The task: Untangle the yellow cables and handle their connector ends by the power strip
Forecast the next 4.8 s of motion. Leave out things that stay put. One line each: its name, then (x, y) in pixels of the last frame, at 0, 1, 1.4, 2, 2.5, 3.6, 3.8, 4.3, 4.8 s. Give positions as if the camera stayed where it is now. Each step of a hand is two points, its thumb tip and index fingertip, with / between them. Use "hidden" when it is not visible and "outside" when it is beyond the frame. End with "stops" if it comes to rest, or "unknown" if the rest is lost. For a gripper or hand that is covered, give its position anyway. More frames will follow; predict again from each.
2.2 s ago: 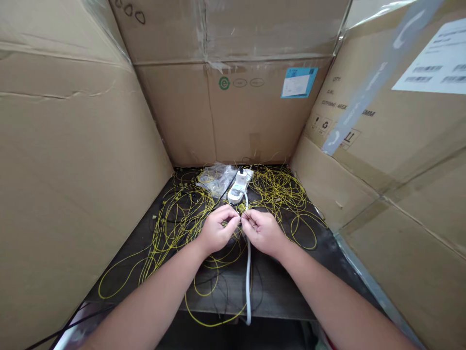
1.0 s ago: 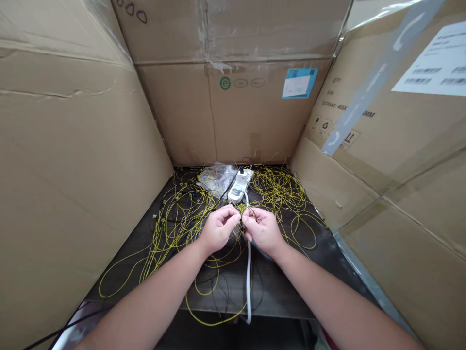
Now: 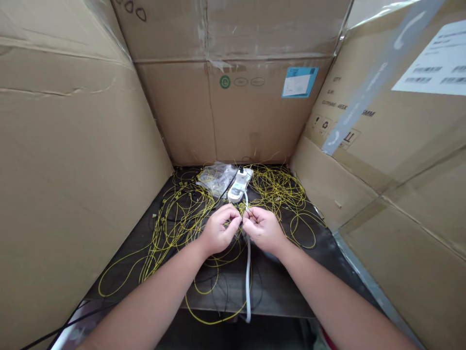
left hand: (241, 219)/(241, 224) (239, 218)/(239, 222) (239, 219)/(239, 224) (241, 214)/(240, 221) (240, 215)/(240, 218) (234, 215)/(237, 220) (236, 216)/(239, 222) (234, 214)/(236, 218) (233, 213)/(235, 218)
right hand: (245, 221)/(247, 225) (242, 217)/(242, 223) (244, 221)/(252, 230) (245, 217)/(250, 226) (242, 216)/(246, 225) (239, 217)/(239, 223) (240, 218)/(242, 226) (240, 215)/(239, 220) (241, 216)/(241, 226)

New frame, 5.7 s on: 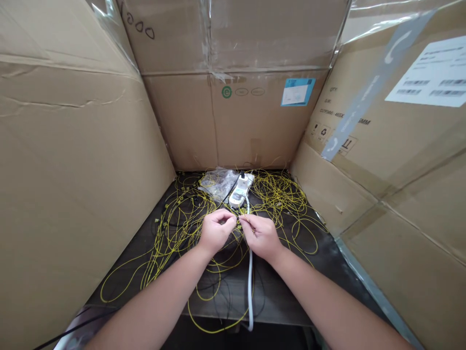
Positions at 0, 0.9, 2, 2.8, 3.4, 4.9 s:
yellow cable with connectors: (238, 220) (243, 216) (246, 216) (247, 218) (241, 220) (246, 214)
left hand: (235, 219)/(238, 223) (240, 220)/(241, 218) (243, 221)/(245, 228) (245, 225)/(247, 232) (241, 223)/(239, 229) (240, 219)/(240, 231)
right hand: (243, 223)/(238, 224) (249, 213)/(246, 214) (250, 211)/(255, 217) (253, 205)/(261, 217) (242, 218)/(242, 223) (253, 205)/(252, 215)

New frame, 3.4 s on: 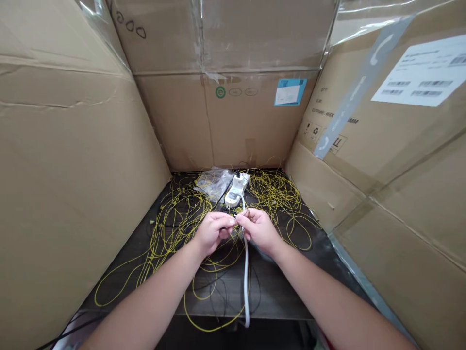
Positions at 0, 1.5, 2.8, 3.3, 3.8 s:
yellow cable with connectors: (236, 219) (241, 213) (226, 202) (267, 168) (271, 177)
left hand: (236, 222)/(234, 228) (236, 218)/(235, 230) (207, 199)/(210, 196) (236, 174)/(239, 173) (259, 173)/(256, 175)
right hand: (237, 216)/(238, 221) (248, 203)/(248, 213) (235, 204)/(241, 211) (308, 144)/(295, 153) (281, 164)/(285, 160)

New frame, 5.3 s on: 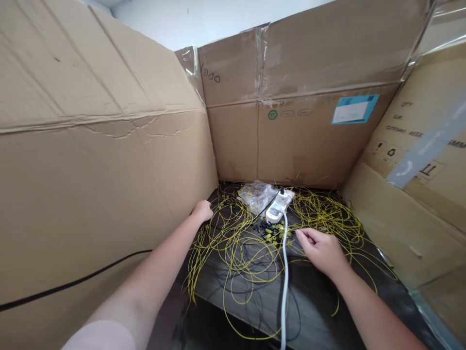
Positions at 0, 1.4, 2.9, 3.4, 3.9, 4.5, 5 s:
yellow cable with connectors: (217, 212) (224, 195) (245, 184) (277, 165) (326, 206) (278, 231) (277, 236)
left hand: (210, 213)/(213, 208) (227, 191)/(224, 187) (237, 211)/(239, 214) (233, 208)/(237, 209) (237, 221)/(241, 201) (280, 227)/(281, 235) (280, 235)/(280, 245)
right hand: (298, 234)/(297, 236) (291, 235)/(287, 231) (254, 172)/(253, 172) unknown

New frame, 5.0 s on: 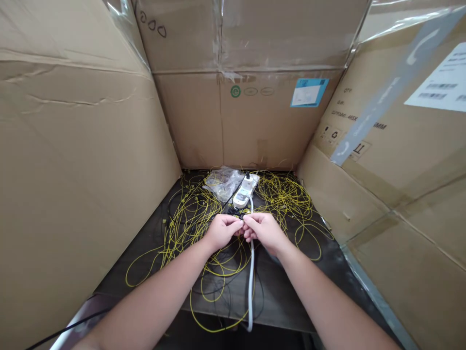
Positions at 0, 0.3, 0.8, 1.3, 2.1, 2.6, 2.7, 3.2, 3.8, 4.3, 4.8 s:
yellow cable with connectors: (242, 224) (240, 226) (240, 217) (242, 222) (256, 210) (253, 212) (243, 221) (261, 203) (246, 214) (257, 208) hidden
left hand: (245, 223)/(245, 232) (241, 219)/(241, 229) (239, 214)/(239, 218) (243, 219)/(244, 219) (241, 217)/(242, 218) (239, 220)/(243, 217) (240, 221)/(245, 220) (233, 214)/(238, 213) (234, 217)/(240, 213) (234, 216)/(239, 213) (230, 209)/(234, 208)
right hand: (243, 216)/(243, 226) (242, 218)/(241, 220) (246, 212)/(241, 210) (244, 220)/(241, 226) (290, 190)/(290, 196) (271, 208)/(271, 201) (243, 226)/(238, 216) (289, 196)/(286, 201) (259, 212)/(258, 202) (275, 203)/(269, 208) unknown

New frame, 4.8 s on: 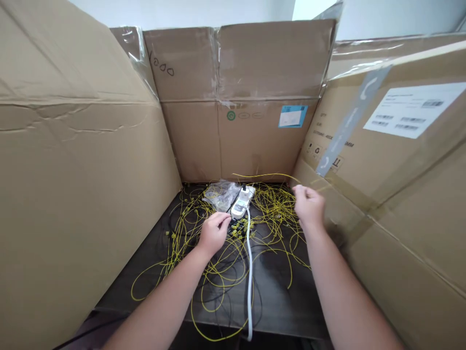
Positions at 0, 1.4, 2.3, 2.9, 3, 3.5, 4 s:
yellow cable with connectors: hidden hidden hidden hidden hidden (171, 237) (178, 219)
left hand: (229, 219)/(233, 217) (206, 192)/(206, 196) (193, 251)/(171, 239) (176, 233)/(169, 225) (167, 230)/(168, 221) (167, 233)/(170, 233) (178, 207)/(180, 204)

